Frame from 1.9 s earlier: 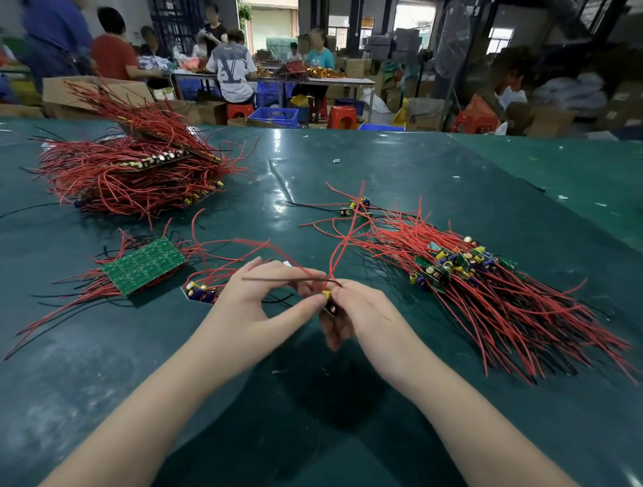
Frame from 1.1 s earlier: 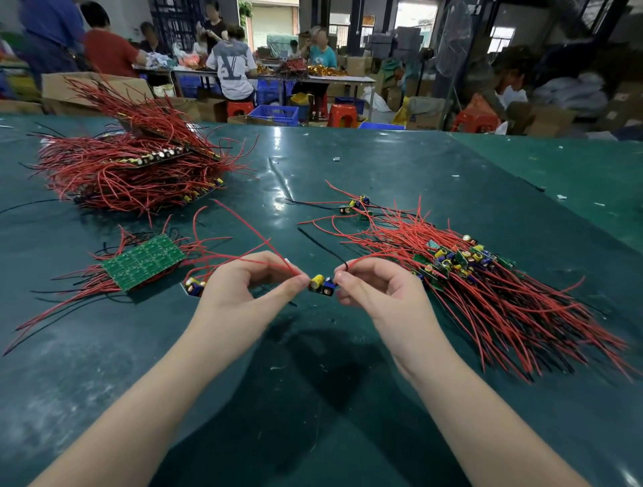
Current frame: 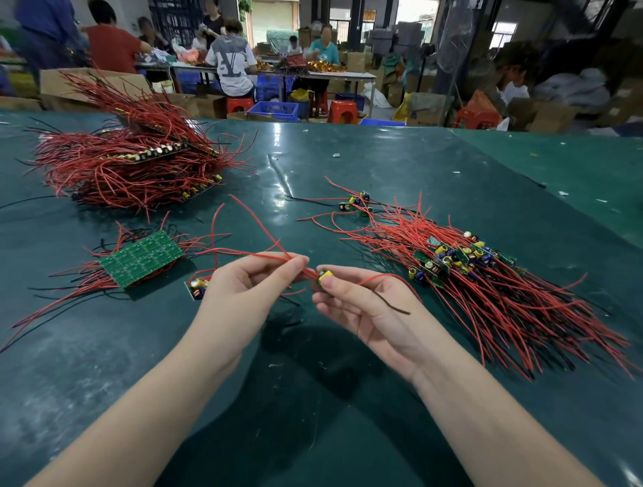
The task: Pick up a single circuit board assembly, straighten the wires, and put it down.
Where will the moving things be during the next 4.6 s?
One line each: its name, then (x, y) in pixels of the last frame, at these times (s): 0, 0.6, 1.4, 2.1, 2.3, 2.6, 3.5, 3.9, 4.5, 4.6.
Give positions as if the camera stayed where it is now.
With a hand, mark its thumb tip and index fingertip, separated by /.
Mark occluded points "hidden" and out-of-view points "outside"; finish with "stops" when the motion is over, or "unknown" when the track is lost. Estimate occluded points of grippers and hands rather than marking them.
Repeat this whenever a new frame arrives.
small circuit board with red and black wires: (325, 278) (321, 287) (324, 278) (333, 279) (329, 281) (330, 279) (330, 282) (322, 284) (323, 297) (320, 303)
left hand: (300, 265)/(306, 260) (284, 263)/(299, 262) (272, 252)/(279, 248) (243, 236)/(259, 238) (230, 232)/(257, 224) (216, 224)/(246, 232) (228, 239)/(251, 248) (237, 248)/(257, 256) (224, 239)/(248, 241) (225, 240)/(249, 244)
right hand: (324, 286)/(311, 274) (311, 300)/(308, 278) (322, 284)/(311, 275) (333, 279)/(322, 273) (329, 283)/(320, 278) (328, 282)/(319, 274) (321, 283)/(313, 275) (317, 286)/(308, 277) (318, 297)/(307, 289) (315, 300)/(304, 295)

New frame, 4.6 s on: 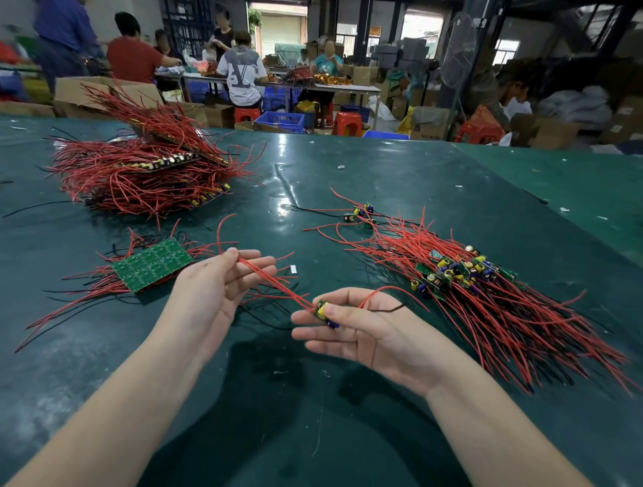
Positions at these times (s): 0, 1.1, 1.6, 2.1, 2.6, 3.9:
small circuit board with red and black wires: (325, 313) (329, 298) (324, 292) (325, 298) (326, 295) (320, 288)
left hand: (234, 249)/(257, 254) (300, 279)/(309, 272) (299, 280)/(298, 274) (325, 300)/(325, 290) (320, 292)/(332, 281) (311, 288)/(327, 278)
right hand: (321, 310)/(310, 305) (330, 297)/(317, 287) (337, 285)/(329, 274) (333, 294)/(334, 284) (345, 287)/(347, 285) (339, 284)/(355, 283)

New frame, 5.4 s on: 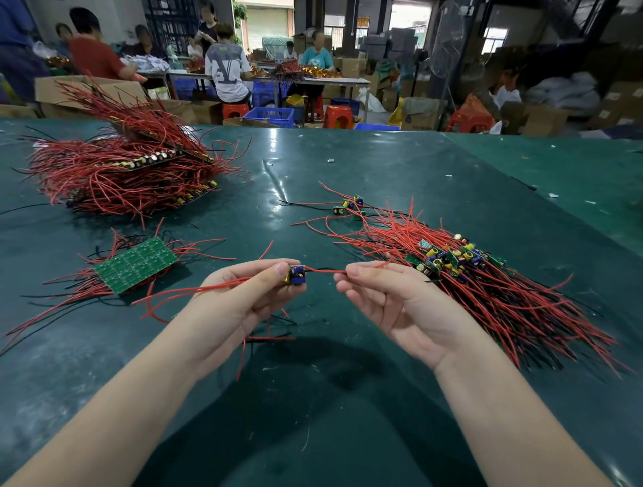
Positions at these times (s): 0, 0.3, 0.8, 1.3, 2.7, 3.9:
small circuit board with red and black wires: (294, 275) (291, 279) (300, 289) (304, 293) (305, 293) (292, 276)
left hand: (284, 269)/(304, 266) (281, 271)/(298, 270) (302, 289)/(306, 280) (303, 290)/(317, 286) (306, 289)/(317, 285) (288, 273)/(303, 269)
right hand: (352, 275)/(346, 273) (345, 280)/(344, 272) (323, 288)/(327, 282) (317, 288)/(321, 291) (334, 296)/(334, 286) (340, 275)/(335, 276)

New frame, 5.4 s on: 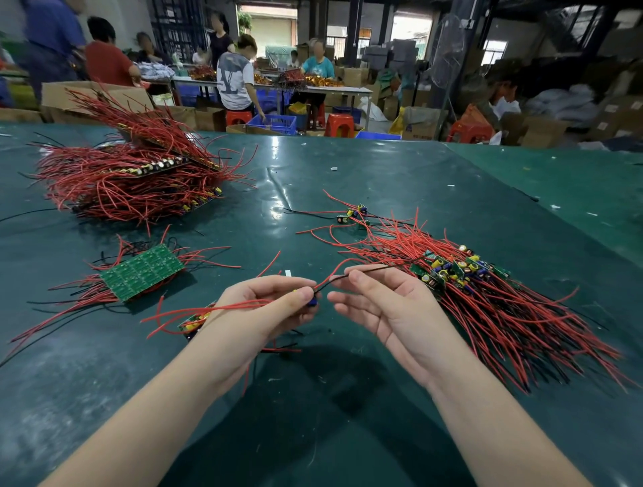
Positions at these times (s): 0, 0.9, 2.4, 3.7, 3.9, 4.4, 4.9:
small circuit board with red and black wires: (309, 297) (314, 305) (319, 311) (313, 303) (308, 299) (305, 302) (291, 285)
left hand: (310, 295)/(322, 287) (317, 301)/(326, 285) (340, 314)/(346, 305) (323, 303)/(326, 283) (318, 299)/(319, 279) (312, 300)/(317, 278) (298, 287)/(301, 269)
right hand: (353, 276)/(343, 274) (339, 307)/(350, 298) (354, 279)/(354, 272) (361, 289)/(362, 285) (376, 269)/(373, 274) (387, 266)/(381, 270) (384, 269)/(374, 277)

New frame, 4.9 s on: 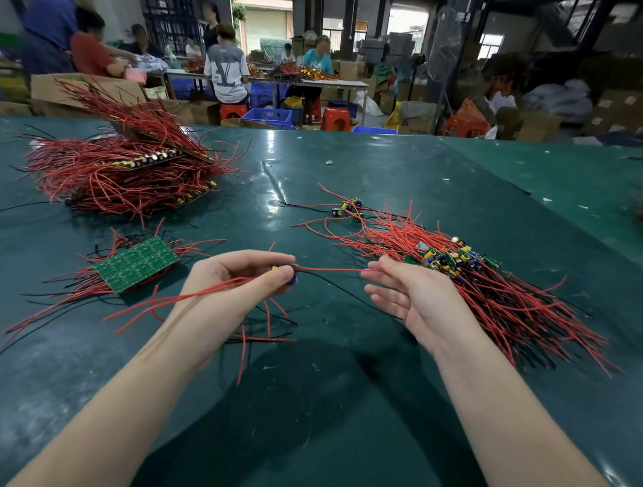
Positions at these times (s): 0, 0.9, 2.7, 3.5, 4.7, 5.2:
small circuit board with red and black wires: (285, 274) (261, 257) (451, 252) stops
small circuit board with red and black wires: hidden hidden hidden (299, 295) (309, 294) (308, 305)
strip of joined circuit boards with wires: hidden hidden hidden (285, 308) (291, 310) (293, 328)
left hand: (292, 275)/(294, 258) (253, 251)/(266, 245) (257, 286)/(261, 269) (292, 273)/(307, 258) (308, 296)/(310, 303) (314, 312)/(319, 324)
right hand: (377, 258)/(367, 267) (336, 288)/(333, 273) (484, 209)/(523, 168) (316, 303)/(303, 313) (326, 294)/(310, 278) unknown

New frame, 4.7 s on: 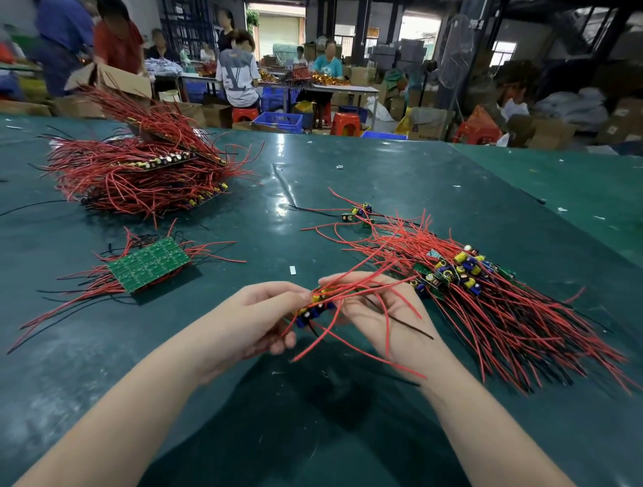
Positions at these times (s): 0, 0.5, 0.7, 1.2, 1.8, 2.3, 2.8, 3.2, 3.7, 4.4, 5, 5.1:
small circuit board with red and black wires: (321, 299) (321, 310) (327, 310) (335, 309) (337, 309) (340, 311) (349, 291) (372, 278) (347, 283) (321, 319) (321, 310) (325, 305)
strip of joined circuit boards with wires: (304, 315) (308, 335) (309, 336) (313, 336) (317, 338) (318, 338) (312, 315) (265, 276) (236, 275) (193, 274) stops
left hand: (321, 301)/(322, 309) (327, 318)/(331, 331) (329, 320)/(331, 333) (327, 324)/(335, 335) (335, 326)/(341, 331) (328, 327)/(345, 337) (315, 308)/(331, 313) (274, 282)/(281, 274) (259, 273)/(268, 237) (323, 314)/(320, 310) (306, 294)/(303, 296) (303, 294)/(302, 297)

